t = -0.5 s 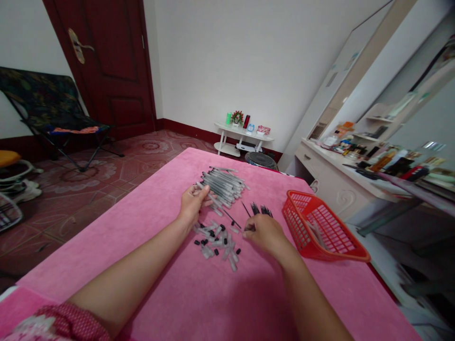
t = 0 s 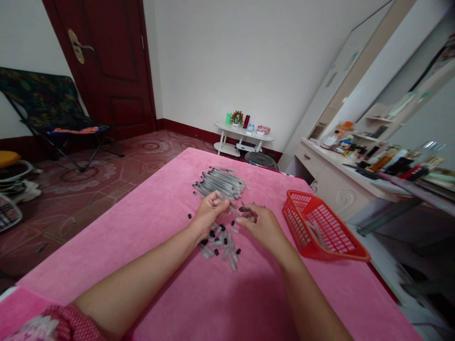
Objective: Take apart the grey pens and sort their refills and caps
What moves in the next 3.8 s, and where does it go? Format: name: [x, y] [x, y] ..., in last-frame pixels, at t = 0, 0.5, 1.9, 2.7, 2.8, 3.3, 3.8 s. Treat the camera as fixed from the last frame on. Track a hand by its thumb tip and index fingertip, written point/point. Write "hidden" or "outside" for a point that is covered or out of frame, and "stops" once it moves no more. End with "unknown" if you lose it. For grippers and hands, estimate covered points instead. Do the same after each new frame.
grey pen barrel: hidden hidden [209, 208] [223, 203] stops
left hand: [230, 199]/[227, 201] [216, 200]/[216, 198] [224, 210]/[218, 217] [220, 194]/[215, 193] stops

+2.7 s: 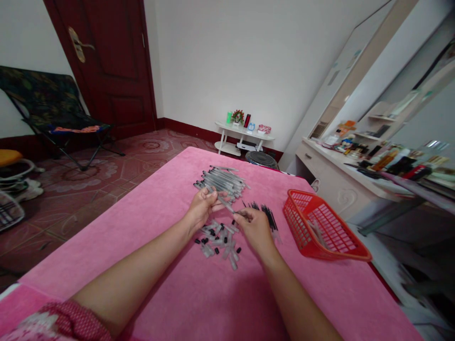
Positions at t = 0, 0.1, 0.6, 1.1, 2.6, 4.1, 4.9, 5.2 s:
left hand: [221, 193]/[216, 191] [221, 193]/[215, 192] [220, 193]/[214, 193] [219, 193]/[214, 193] [220, 192]/[216, 193] [214, 207]/[217, 206] [225, 214]/[228, 215] [219, 206]/[223, 207]
right hand: [235, 214]/[234, 220] [235, 215]/[234, 218] [236, 213]/[234, 220] [234, 216]/[235, 216] [236, 227]/[232, 218] [283, 205]/[282, 203] [233, 222]/[241, 230] [240, 209]/[237, 219]

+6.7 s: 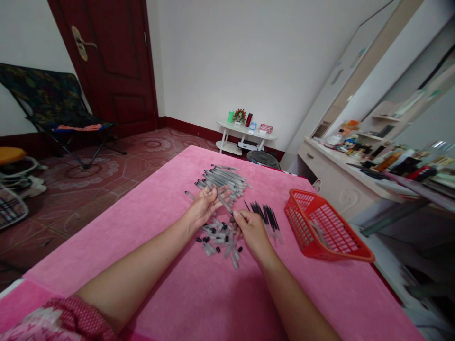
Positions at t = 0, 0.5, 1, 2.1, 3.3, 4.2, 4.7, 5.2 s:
grey pen barrel: [223, 201] [223, 201] [223, 201] [223, 202] [209, 193] [269, 185] hidden hidden
grey pen barrel: [192, 197] [192, 197] [192, 197] [192, 197] hidden hidden hidden [225, 209]
left hand: [219, 190]/[217, 189] [220, 191]/[217, 191] [220, 192]/[217, 192] [221, 193]/[218, 192] [209, 183]/[208, 186] [225, 191]/[224, 191] [198, 206]/[203, 205] [224, 209]/[228, 210]
right hand: [233, 211]/[232, 223] [233, 214]/[232, 220] [234, 213]/[233, 221] [233, 216]/[234, 218] [256, 233]/[261, 240] [274, 201]/[274, 205] [291, 206]/[293, 211] [239, 214]/[238, 218]

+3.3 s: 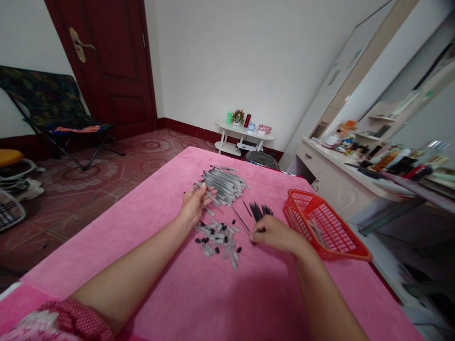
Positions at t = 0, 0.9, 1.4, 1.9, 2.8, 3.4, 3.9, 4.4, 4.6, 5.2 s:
grey pen barrel: [208, 194] [267, 186] hidden hidden hidden hidden hidden hidden hidden hidden
grey pen barrel: hidden hidden hidden [224, 210] [212, 193] [227, 202] stops
left hand: [208, 184]/[206, 186] [224, 192]/[223, 192] [197, 207]/[202, 205] [223, 210]/[227, 211] [222, 190]/[222, 197] [225, 193]/[220, 193] stops
right hand: [255, 233]/[259, 240] [272, 202]/[272, 205] [289, 206]/[291, 211] [238, 214]/[237, 219] [244, 220]/[241, 221] [238, 211]/[237, 221] [240, 212]/[239, 216] [240, 212]/[238, 219] [239, 212]/[237, 217] [237, 214]/[238, 215]

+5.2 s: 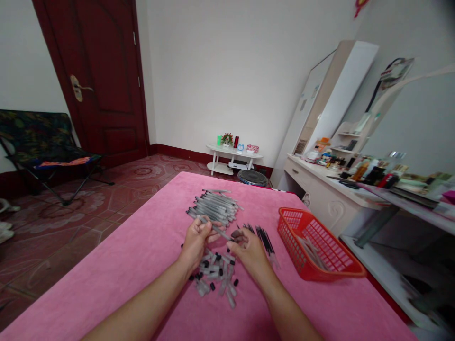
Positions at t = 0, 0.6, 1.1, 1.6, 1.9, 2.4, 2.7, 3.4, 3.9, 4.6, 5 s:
grey pen barrel: [219, 231] [216, 228] [215, 228] [202, 222] [218, 232] [278, 208] hidden hidden hidden hidden hidden
grey pen barrel: hidden hidden hidden hidden hidden hidden hidden [218, 240] [217, 238] [211, 223] [221, 231]
black pen refill: hidden hidden [228, 243] [247, 245] hidden hidden hidden hidden hidden hidden hidden
left hand: [213, 222]/[209, 221] [212, 221]/[208, 221] [211, 219]/[210, 220] [199, 213]/[199, 216] [215, 222]/[214, 224] [211, 226]/[213, 222] [202, 230]/[211, 226] [222, 243]/[229, 242] [223, 245]/[230, 246] [209, 214]/[207, 211] [216, 221]/[212, 218]
right hand: [230, 242]/[231, 242] [232, 244]/[233, 246] [230, 244]/[230, 245] [262, 261]/[262, 267] [245, 245]/[250, 250] [280, 223]/[283, 231] [288, 226]/[291, 229] [231, 246]/[231, 241] [230, 247]/[241, 260] [225, 249]/[222, 246] [229, 241]/[231, 250]

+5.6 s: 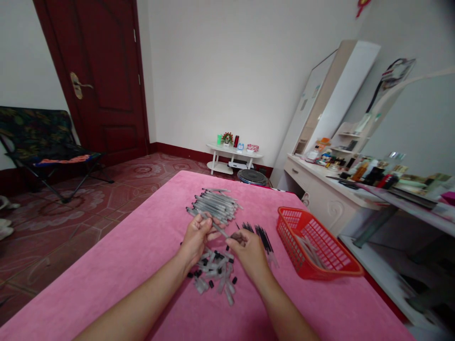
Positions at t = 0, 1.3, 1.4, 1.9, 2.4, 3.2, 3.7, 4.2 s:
grey pen barrel: [219, 228] [218, 229] [218, 228] [218, 230] [216, 229] [201, 217] [246, 212] hidden
left hand: [214, 220]/[210, 218] [214, 218]/[209, 218] [214, 218]/[209, 218] [212, 219]/[209, 218] [212, 218]/[210, 219] [202, 211]/[201, 213] [215, 220]/[217, 216] [201, 230]/[210, 224]
right hand: [229, 239]/[230, 244] [228, 239]/[229, 243] [228, 238]/[228, 242] [230, 246]/[233, 247] [224, 247]/[225, 249] [253, 244]/[259, 247] [256, 228]/[254, 226] [291, 224]/[292, 224]

